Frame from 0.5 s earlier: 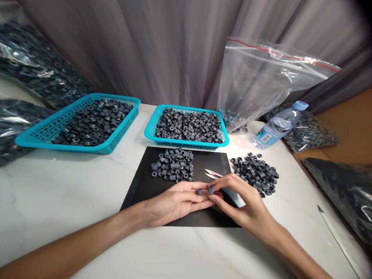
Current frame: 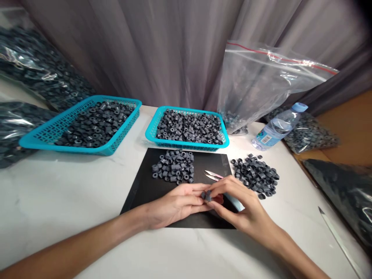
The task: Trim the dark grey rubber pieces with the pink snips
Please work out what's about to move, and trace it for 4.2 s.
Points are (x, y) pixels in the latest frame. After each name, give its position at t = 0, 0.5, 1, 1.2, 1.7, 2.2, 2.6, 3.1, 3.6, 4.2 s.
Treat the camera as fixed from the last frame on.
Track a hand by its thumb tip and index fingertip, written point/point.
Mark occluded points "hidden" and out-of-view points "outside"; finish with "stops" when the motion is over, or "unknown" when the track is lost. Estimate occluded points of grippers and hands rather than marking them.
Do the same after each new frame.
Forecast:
dark grey rubber piece: (208, 196) (214, 189) (276, 40) hidden hidden hidden hidden hidden hidden hidden
dark grey rubber piece: (203, 195) hidden hidden hidden hidden (188, 185) (193, 185) (195, 185) stops
left hand: (208, 203)/(222, 188) (203, 202)/(215, 188) (181, 197)/(191, 195) (182, 197)/(188, 199) (189, 195)/(189, 194) (184, 187)/(188, 185) (187, 188)/(190, 181) (188, 189)/(194, 184) (194, 188)/(195, 185) (194, 182)/(201, 181)
right hand: (212, 204)/(211, 204) (221, 192)/(219, 194) (280, 47)/(278, 46) (261, 66)/(260, 68) (276, 56)/(267, 65) (193, 191)/(187, 182) (194, 192)/(195, 188) (198, 193)/(197, 186) (199, 193)/(196, 186) (200, 192)/(198, 183)

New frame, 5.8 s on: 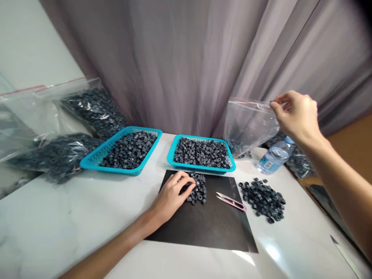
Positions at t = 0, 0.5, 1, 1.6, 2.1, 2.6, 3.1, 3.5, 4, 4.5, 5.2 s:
handful of dark grey rubber pieces: hidden (187, 179) (183, 185) (198, 201) (206, 206) (207, 212) (208, 211) (207, 208) (207, 208) (209, 209) (209, 206)
left hand: (193, 185)/(196, 185) (188, 172)/(189, 175) (187, 173)/(193, 179) (204, 189)/(207, 200) (209, 200)/(216, 202) (208, 194)/(221, 204) (209, 194)/(221, 203) (207, 194)/(216, 201) (209, 199)/(214, 200) (210, 200)/(215, 201) (208, 198)/(214, 200)
right hand: (271, 104)/(272, 105) (260, 113)/(265, 117) (210, 176)/(204, 171) (205, 181)/(201, 182) (218, 197)/(214, 195) (214, 206)/(206, 203) (215, 204)/(207, 200) (211, 213)/(212, 207) (215, 211)/(212, 211) (216, 209)/(213, 209) (218, 208)/(216, 208)

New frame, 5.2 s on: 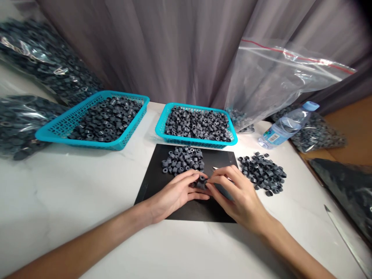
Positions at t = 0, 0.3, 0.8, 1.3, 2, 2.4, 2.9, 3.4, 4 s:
handful of dark grey rubber pieces: (201, 183) (199, 186) (198, 191) (198, 192) (198, 192) (197, 190) (199, 190) (197, 194) (197, 192)
left hand: (200, 174)/(207, 176) (200, 173)/(209, 179) (204, 177)/(210, 187) (210, 184)/(217, 189) (206, 183)/(210, 185) (201, 176)/(213, 186) (204, 189)/(212, 187) (203, 189)/(213, 189) (202, 180)/(216, 181)
right hand: (211, 185)/(209, 185) (207, 188)/(204, 188) (209, 188)/(205, 185) (211, 183)/(208, 188) (209, 191)/(208, 195) (213, 181)/(207, 184) (210, 186)/(206, 186) (208, 191)/(205, 193) (208, 187)/(202, 186)

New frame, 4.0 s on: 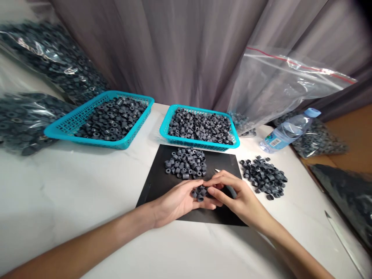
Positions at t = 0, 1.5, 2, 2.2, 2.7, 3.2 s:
handful of dark grey rubber pieces: (199, 193) (198, 190) (202, 193) (215, 169) (247, 111) (279, 53)
left hand: (205, 180)/(219, 183) (208, 181)/(208, 192) (195, 166)/(218, 181) (193, 163)/(221, 181) (199, 170)/(218, 183) (204, 180)/(214, 190)
right hand: (210, 188)/(204, 186) (220, 181)/(213, 182) (199, 203)/(192, 182) (201, 201)/(190, 190) (206, 189)/(195, 188) (284, 52)/(277, 57)

